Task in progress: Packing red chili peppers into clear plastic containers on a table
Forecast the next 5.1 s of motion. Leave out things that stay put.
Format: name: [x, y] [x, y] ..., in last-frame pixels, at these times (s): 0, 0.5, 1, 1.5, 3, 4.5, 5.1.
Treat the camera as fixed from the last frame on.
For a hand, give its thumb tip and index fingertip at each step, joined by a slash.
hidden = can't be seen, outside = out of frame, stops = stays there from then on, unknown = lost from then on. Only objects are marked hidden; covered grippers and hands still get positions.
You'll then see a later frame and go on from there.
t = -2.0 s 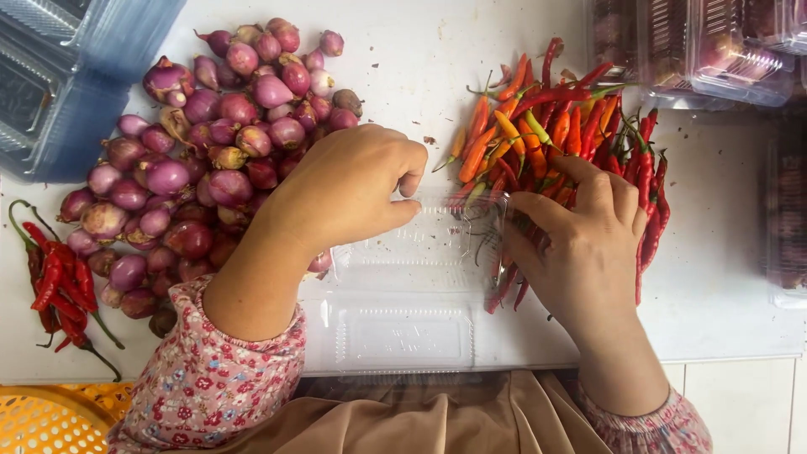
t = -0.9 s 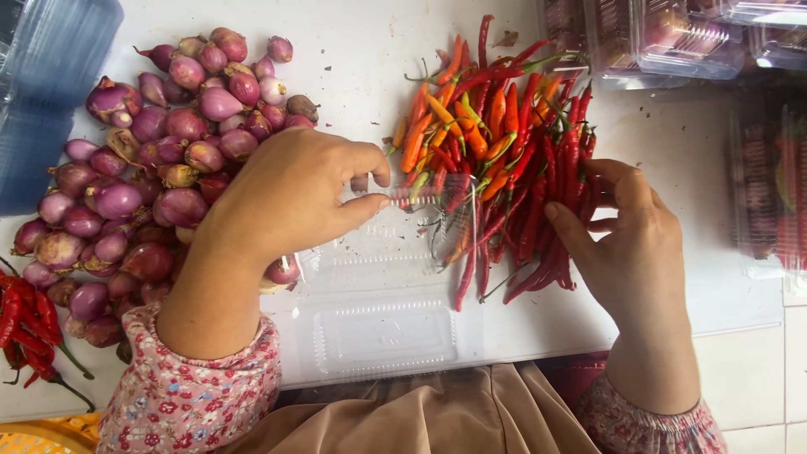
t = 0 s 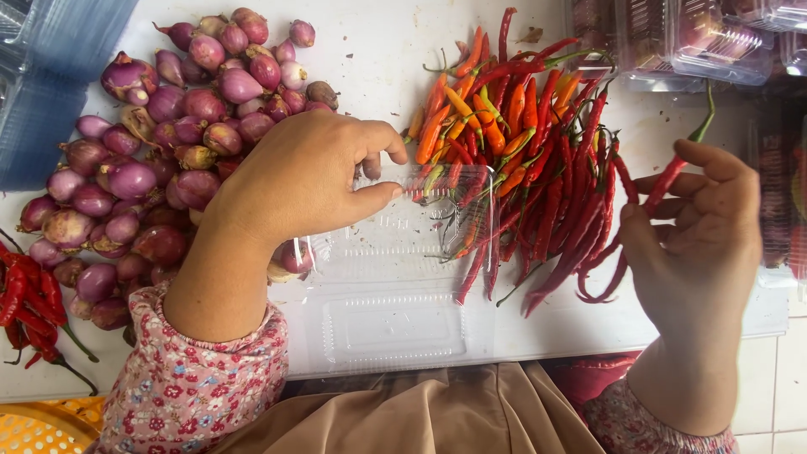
pair of long curly red chilies: [646, 208] [677, 175] [428, 249] [380, 245] [442, 248] [398, 273] [398, 262]
long red chili: hidden hidden hidden hidden hidden [452, 235] [395, 243]
left hand: [393, 187]/[402, 165] [385, 182]/[395, 173] [341, 149]/[372, 144] [351, 182]/[380, 164] [407, 257]/[396, 248] [394, 279]/[377, 249] [415, 334]/[385, 294]
right hand: [631, 206]/[685, 152] [667, 195]/[690, 162] [440, 265]/[430, 266] [427, 234]/[415, 224] [605, 197]/[613, 194] [463, 249]/[464, 234] [433, 243]/[426, 238]

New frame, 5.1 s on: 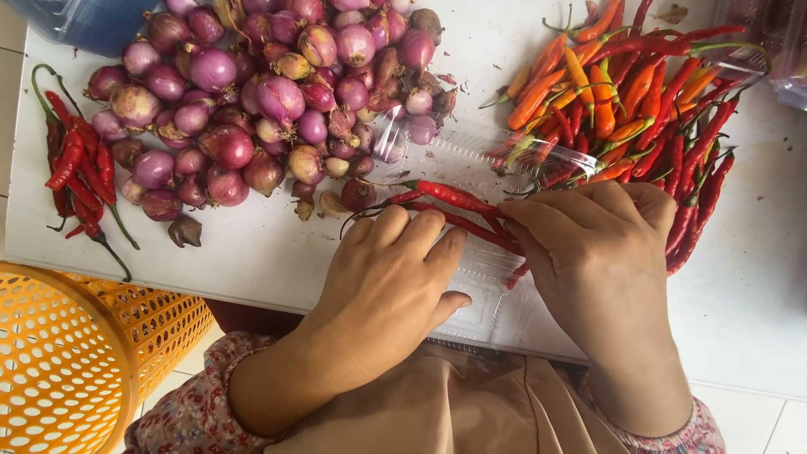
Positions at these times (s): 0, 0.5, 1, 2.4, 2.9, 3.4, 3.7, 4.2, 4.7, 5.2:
clear plastic clamshell container: [467, 242] [467, 242] [467, 242] [447, 256] [445, 284] [452, 281] stops
pair of long curly red chilies: [464, 223] [465, 224] [471, 234] [465, 238] [460, 257] [451, 262] [457, 271] [455, 263] [474, 263] [472, 262]
long red chili: [469, 202] [468, 204] [469, 212] [512, 206] [483, 231] [465, 239] [474, 239] [469, 254] [486, 260] [486, 228]
left hand: [462, 302]/[445, 253] [433, 248]/[438, 251] [442, 247]/[444, 249] [366, 253]/[355, 199] [362, 285]/[375, 234] [386, 265]/[362, 248] [390, 220]/[417, 226] [410, 242]/[420, 244] [432, 248]/[444, 247] [436, 232]/[440, 209]
right hand: [511, 211]/[505, 205] [513, 218]/[501, 202] [508, 225]/[497, 209] [536, 245]/[529, 203] [508, 269]/[502, 229] [494, 258]/[480, 230] [522, 255]/[509, 228] [495, 263]/[497, 247] [513, 269]/[516, 242] [512, 226]/[517, 225]

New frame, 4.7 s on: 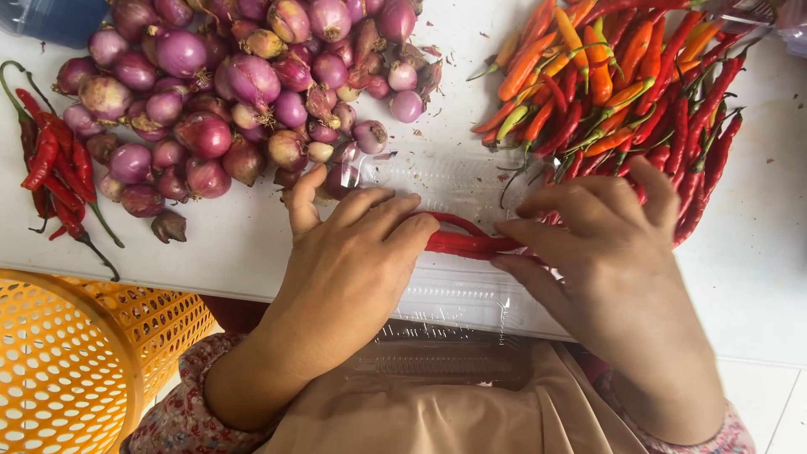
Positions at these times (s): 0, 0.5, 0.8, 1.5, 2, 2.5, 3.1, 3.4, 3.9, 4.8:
long red chili: [473, 242] [471, 210] [457, 229] [493, 232] [494, 235] [493, 237] [494, 231] stops
slender red chili: hidden hidden hidden hidden [708, 184] [728, 217] [442, 214] [448, 210] [459, 203] [471, 206]
left hand: [416, 233]/[428, 231] [419, 216]/[421, 191] [422, 214]/[427, 211] [408, 227]/[416, 237] [412, 232]/[422, 240] [421, 231]/[421, 242] [402, 233]/[403, 252] [409, 226]/[405, 236] [410, 234]/[441, 202] [419, 237]/[453, 218]
right hand: [503, 251]/[504, 222] [500, 205]/[505, 204] [488, 214]/[484, 215] [705, 178]/[698, 163] [701, 210]/[714, 192] [734, 215]/[774, 174] [489, 206]/[474, 207] [452, 214]/[449, 217] [691, 174]/[682, 163] [712, 206]/[716, 192]

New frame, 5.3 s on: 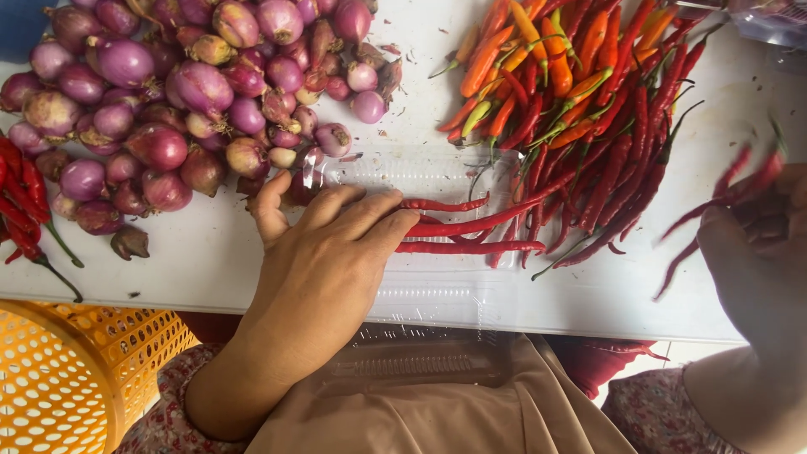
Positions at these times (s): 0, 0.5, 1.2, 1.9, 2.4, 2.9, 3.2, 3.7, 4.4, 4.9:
two thin red chilies: [731, 195] [720, 207] [546, 199] [608, 204] [618, 187] [498, 183] [414, 190] [424, 192] [424, 185] [415, 204]
left hand: [383, 238]/[413, 218] [381, 234]/[407, 222] [375, 237]/[383, 234] [380, 244]/[391, 227] [379, 243]/[383, 230] [382, 244]/[387, 231] [388, 243]/[390, 228] [380, 241]/[383, 239] [384, 240]/[387, 231] [389, 246]/[395, 234]
right hand: [716, 218]/[735, 198] [714, 228]/[714, 224] [512, 207]/[552, 191] [595, 216]/[633, 195] [593, 194]/[617, 179] [499, 227]/[506, 195] [432, 213]/[428, 190] [464, 201]/[449, 199] [448, 194]/[436, 190] [422, 235]/[421, 209]

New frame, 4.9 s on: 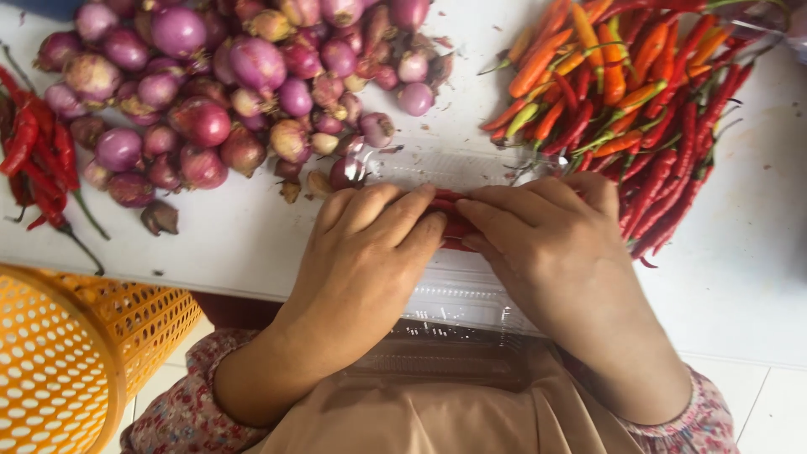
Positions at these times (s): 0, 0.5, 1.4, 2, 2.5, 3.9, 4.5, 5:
two thin red chilies: [448, 199] [467, 200] [467, 200] [467, 200] [467, 200] [467, 200] [467, 200] hidden
red chili with green stem: hidden hidden [612, 210] [439, 180] [460, 183] [501, 184] [476, 181] [476, 181]
thin dark red chili: hidden hidden hidden hidden hidden [707, 225] [525, 190] [474, 206]
left hand: [426, 239]/[432, 228] [426, 237]/[443, 224] [423, 241]/[444, 219] [422, 236]/[439, 221] [429, 242]/[436, 228] [437, 232]/[449, 217] [461, 280]/[447, 216] [460, 279]/[446, 219]
right hand: [458, 230]/[459, 204] [681, 189]/[681, 179] [600, 217]/[604, 190] [460, 186]/[461, 180] [514, 190]/[495, 191] [734, 196]/[786, 160] [559, 214]/[519, 206] [491, 217]/[517, 222]

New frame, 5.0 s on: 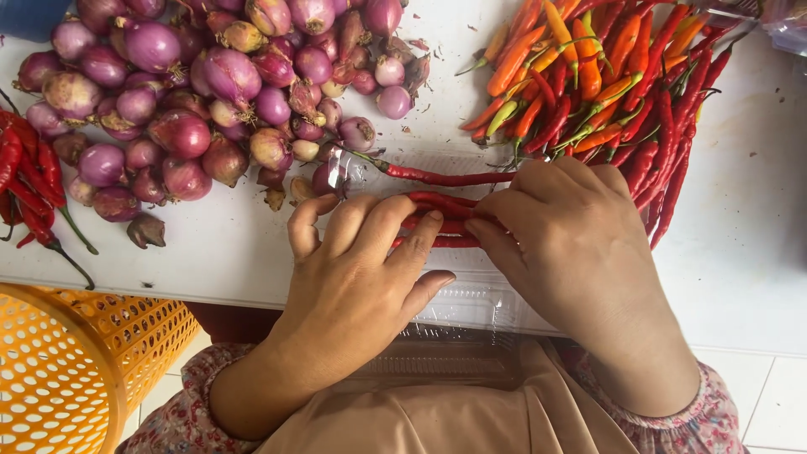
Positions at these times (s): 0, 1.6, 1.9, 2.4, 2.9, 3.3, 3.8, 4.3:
bright red chili: hidden [542, 192] [425, 189] [455, 198] [465, 199] stops
curved red chili with long stem: hidden hidden hidden hidden [657, 210] [730, 216] [447, 180] [473, 184]
left hand: [447, 279]/[428, 220] [451, 276]/[428, 227] [436, 263]/[410, 233] [386, 203]/[405, 190] [403, 195]/[414, 179] [408, 196]/[414, 179] [421, 210]/[396, 219] [424, 207]/[426, 183]
right hand: [474, 216]/[500, 220] [614, 218]/[638, 190] [479, 187]/[458, 176] [608, 173]/[597, 169] [653, 230]/[689, 199] [710, 242]/[771, 190] [491, 187]/[489, 176] [556, 195]/[552, 190]

